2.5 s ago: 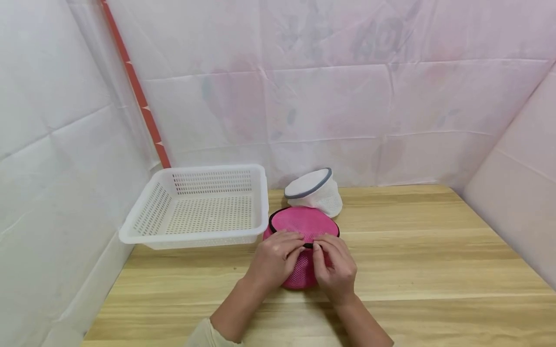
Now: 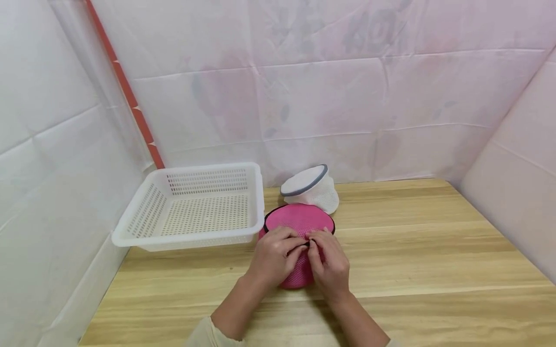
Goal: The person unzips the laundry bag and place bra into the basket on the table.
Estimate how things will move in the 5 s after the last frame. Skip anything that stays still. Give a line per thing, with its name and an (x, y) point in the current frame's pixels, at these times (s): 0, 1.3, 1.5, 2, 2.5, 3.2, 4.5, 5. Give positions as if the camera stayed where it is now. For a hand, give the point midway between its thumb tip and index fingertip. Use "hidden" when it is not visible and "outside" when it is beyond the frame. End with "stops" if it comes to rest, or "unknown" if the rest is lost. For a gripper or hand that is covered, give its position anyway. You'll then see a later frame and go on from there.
left hand: (315, 247) (306, 243) (306, 242) (318, 242) (320, 243) (315, 246) (306, 242) (302, 237)

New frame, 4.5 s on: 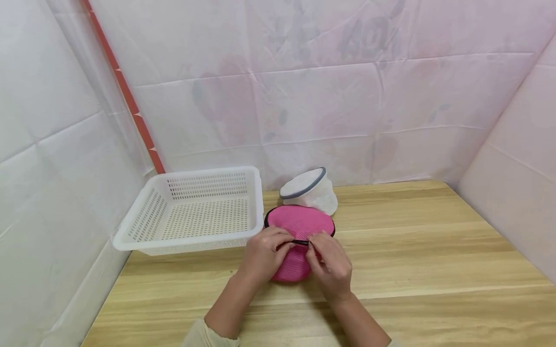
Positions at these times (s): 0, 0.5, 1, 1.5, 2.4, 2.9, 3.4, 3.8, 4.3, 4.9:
left hand: (304, 244) (300, 239) (312, 246) (310, 248) (306, 248) (312, 248) (317, 247) (317, 249) (312, 250) (309, 248)
right hand: (320, 245) (313, 249) (314, 249) (316, 250) (324, 244) (321, 243) (319, 245) (321, 245) (325, 242) (332, 238)

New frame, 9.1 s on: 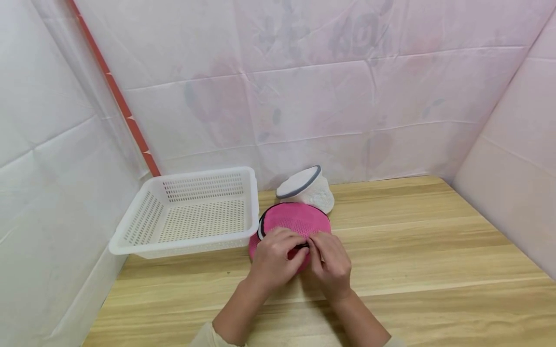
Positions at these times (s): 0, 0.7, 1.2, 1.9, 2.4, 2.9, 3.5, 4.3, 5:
left hand: (316, 248) (315, 246) (311, 245) (311, 247) (311, 247) (310, 249) (312, 251) (304, 251) (290, 256)
right hand: (319, 242) (320, 240) (323, 238) (328, 236) (336, 230) (337, 230) (334, 232) (322, 242) (335, 234)

